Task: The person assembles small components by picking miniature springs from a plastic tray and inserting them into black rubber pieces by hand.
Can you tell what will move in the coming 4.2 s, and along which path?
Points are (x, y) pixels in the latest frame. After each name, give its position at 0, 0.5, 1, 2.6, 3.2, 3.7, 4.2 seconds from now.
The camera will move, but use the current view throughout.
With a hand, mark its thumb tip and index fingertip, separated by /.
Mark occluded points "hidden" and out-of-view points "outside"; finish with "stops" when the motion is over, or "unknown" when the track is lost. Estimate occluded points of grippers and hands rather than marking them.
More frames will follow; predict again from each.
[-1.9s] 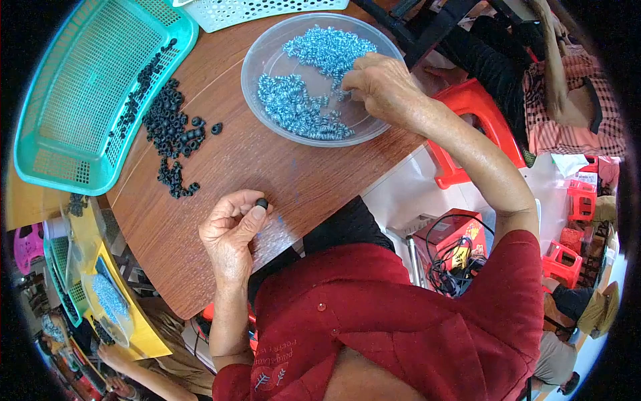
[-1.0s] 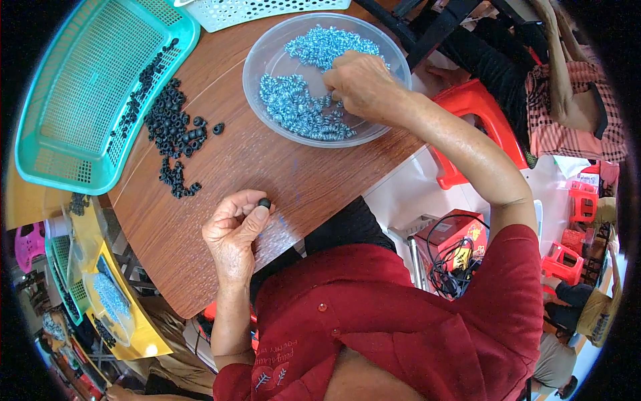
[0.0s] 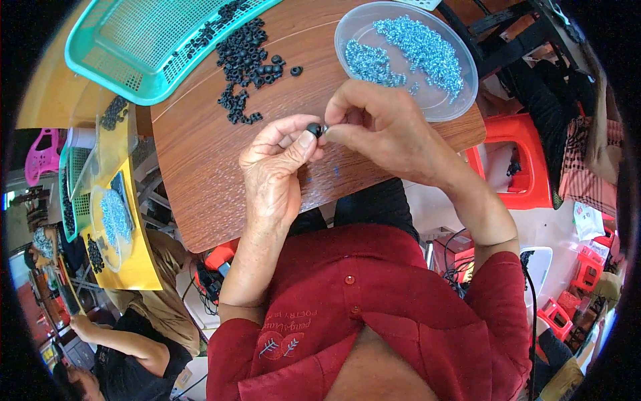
round black rubber housing: (314, 129) (312, 141) (280, 144) (275, 141) (291, 142) (301, 144) (310, 147)
small black rubber plunger: hidden hidden hidden (286, 115) (302, 132) (307, 139) (315, 141)
left hand: (310, 134)/(311, 119) (311, 149)/(310, 132) (275, 151)/(281, 140) (268, 148)/(274, 138) (283, 147)/(288, 136) (297, 151)/(297, 138) (306, 152)/(304, 140)
right hand: (335, 134)/(339, 122) (321, 143)/(331, 135) (295, 96)/(297, 87) (292, 123)/(283, 110) (308, 140)/(300, 128) (314, 148)/(306, 134) (323, 142)/(313, 134)

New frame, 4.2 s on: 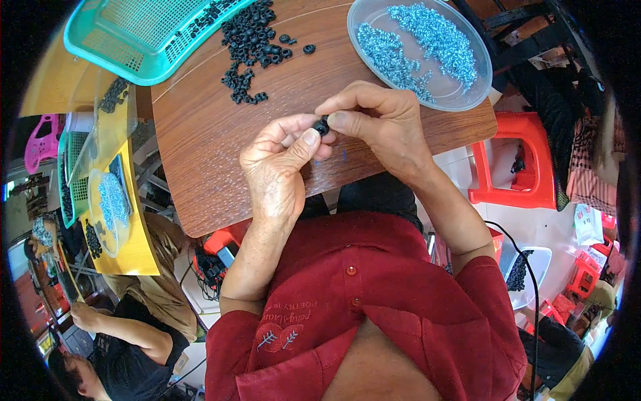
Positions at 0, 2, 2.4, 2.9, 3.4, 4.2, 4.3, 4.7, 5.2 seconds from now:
round black rubber housing: (319, 127) (337, 120) (333, 126) (388, 8) hidden hidden hidden hidden hidden
small black rubber plunger: (324, 121) (337, 113) hidden hidden hidden hidden hidden hidden hidden
round black rubber housing: (309, 48) (309, 48) (309, 48) (309, 48) (315, 62) (330, 96) (335, 101) (332, 106) (322, 105)
small black rubber plunger: hidden hidden hidden hidden hidden hidden hidden (351, 105) (340, 117)
left hand: (315, 132)/(313, 120) (322, 123)/(333, 126) (323, 126)/(336, 132) (303, 68)/(295, 47) (314, 56)/(312, 49) (329, 111)/(326, 90) (326, 112)/(331, 90) (327, 122)/(328, 102) (307, 103)/(325, 102)
right hand: (333, 123)/(323, 114) (339, 137)/(346, 119) (340, 149)/(349, 134) (386, 22)/(388, 3) outside (348, 104)/(343, 83) (347, 109)/(345, 84) (360, 106)/(361, 95) (340, 144)/(336, 135)

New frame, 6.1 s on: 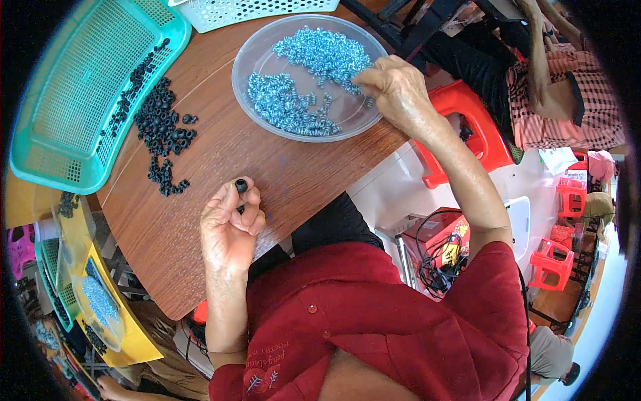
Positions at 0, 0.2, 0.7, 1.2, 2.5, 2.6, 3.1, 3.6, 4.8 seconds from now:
round black rubber housing: (240, 185) (240, 186) (240, 187) (240, 186) (254, 192) (254, 194) (256, 205) (222, 194) (223, 201)
small black rubber plunger: (240, 210) (241, 210) (239, 210) (238, 209) hidden hidden (233, 226) (233, 219) (240, 202)
miniature blue metal spring: hidden hidden hidden hidden (278, 167) (267, 186) hidden hidden hidden
left hand: (226, 186)/(244, 182) (226, 186)/(244, 184) (225, 188)/(243, 184) (226, 187)/(242, 184) (239, 197)/(253, 185) (239, 199)/(253, 187) (257, 214)/(254, 198) (208, 199)/(225, 192) (212, 210)/(222, 195)
right hand: (373, 91)/(360, 84) (369, 93)/(361, 89) (363, 98)/(357, 90) (362, 97)/(355, 90) (290, 171)/(287, 157) (278, 186)/(276, 175) (264, 209)/(266, 197) (253, 191)/(256, 182) (248, 204)/(241, 195)

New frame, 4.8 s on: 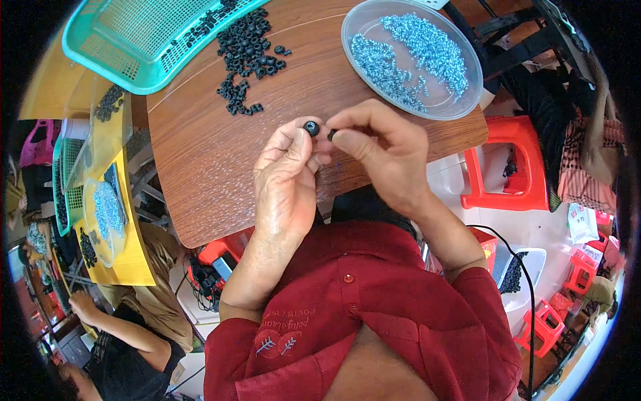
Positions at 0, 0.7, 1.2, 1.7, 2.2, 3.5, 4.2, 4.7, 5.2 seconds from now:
round black rubber housing: (311, 128) (324, 138) (333, 140) (340, 141) (350, 149) (326, 155) (313, 144) (350, 92) hidden
small black rubber plunger: (332, 134) (333, 133) (338, 134) (344, 137) hidden (326, 146) hidden hidden hidden
left hand: (297, 133)/(311, 124) (315, 141)/(320, 131) (316, 140)/(329, 137) (323, 139)/(336, 136) (325, 147)/(341, 139) (302, 153)/(314, 147) (297, 148)/(315, 146) (295, 134)/(309, 136) (256, 65)/(253, 53)
right hand: (339, 139)/(335, 128) (342, 139)/(336, 127) (347, 136)/(341, 125) (349, 138)/(345, 131) (359, 149)/(355, 139) (329, 171)/(330, 142) (314, 155)/(313, 133) (350, 106)/(350, 82) outside

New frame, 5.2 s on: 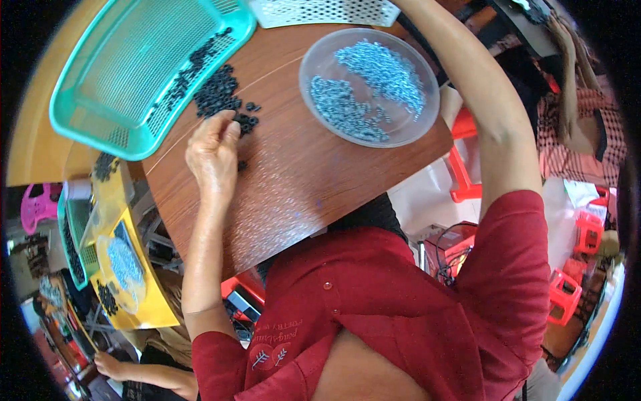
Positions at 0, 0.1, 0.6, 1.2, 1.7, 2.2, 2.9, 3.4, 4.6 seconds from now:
round black rubber housing: (250, 106) (250, 106) (250, 106) (250, 106) (250, 106) (250, 106) (254, 115) (259, 125) (287, 164)
miniature blue metal spring: hidden hidden hidden hidden (363, 128) (345, 146) (318, 172) (314, 170) (304, 166)
left hand: (233, 129)/(228, 117) (235, 117)/(233, 106) (260, 134)/(256, 126) (311, 143)/(309, 132) (355, 131)/(356, 128) (304, 148)/(310, 158) (247, 107)/(255, 101) (251, 120)/(263, 112) (279, 170)/(282, 152)
right hand: outside outside (394, 122)/(395, 113) (393, 124)/(397, 117) (373, 134)/(378, 126) (325, 162)/(324, 155) (325, 175)/(327, 169) (322, 174)/(322, 166) (313, 168)/(312, 160)

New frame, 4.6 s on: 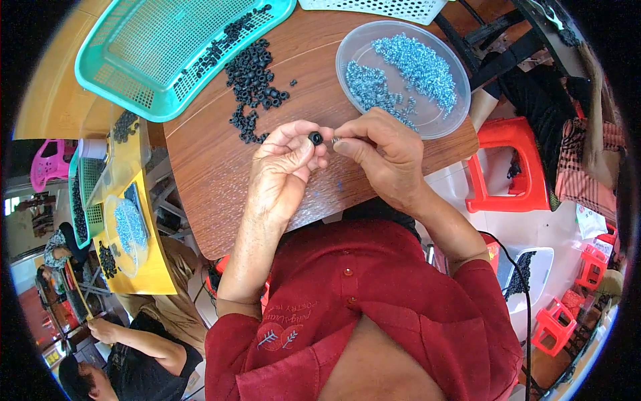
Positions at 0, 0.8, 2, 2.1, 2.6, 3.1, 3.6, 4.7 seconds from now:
round black rubber housing: (316, 138) (321, 143) (284, 149) (284, 149) (281, 134) (281, 137) (303, 147) (325, 157)
small black rubber plunger: (293, 82) (293, 82) hidden hidden (283, 148) (288, 150) (306, 147) hidden
left hand: (306, 143)/(312, 127) (317, 150)/(314, 133) (277, 155)/(285, 145) (277, 154)/(284, 145) (278, 140)/(279, 131) (277, 144)/(279, 130) (304, 156)/(298, 139) (315, 157)/(326, 148)
right hand: (342, 145)/(342, 137) (334, 149)/(338, 147) (297, 83)/(295, 82) (297, 84)/(296, 82) (301, 151)/(296, 146) (304, 155)/(299, 145) (322, 152)/(315, 138) (343, 155)/(328, 149)

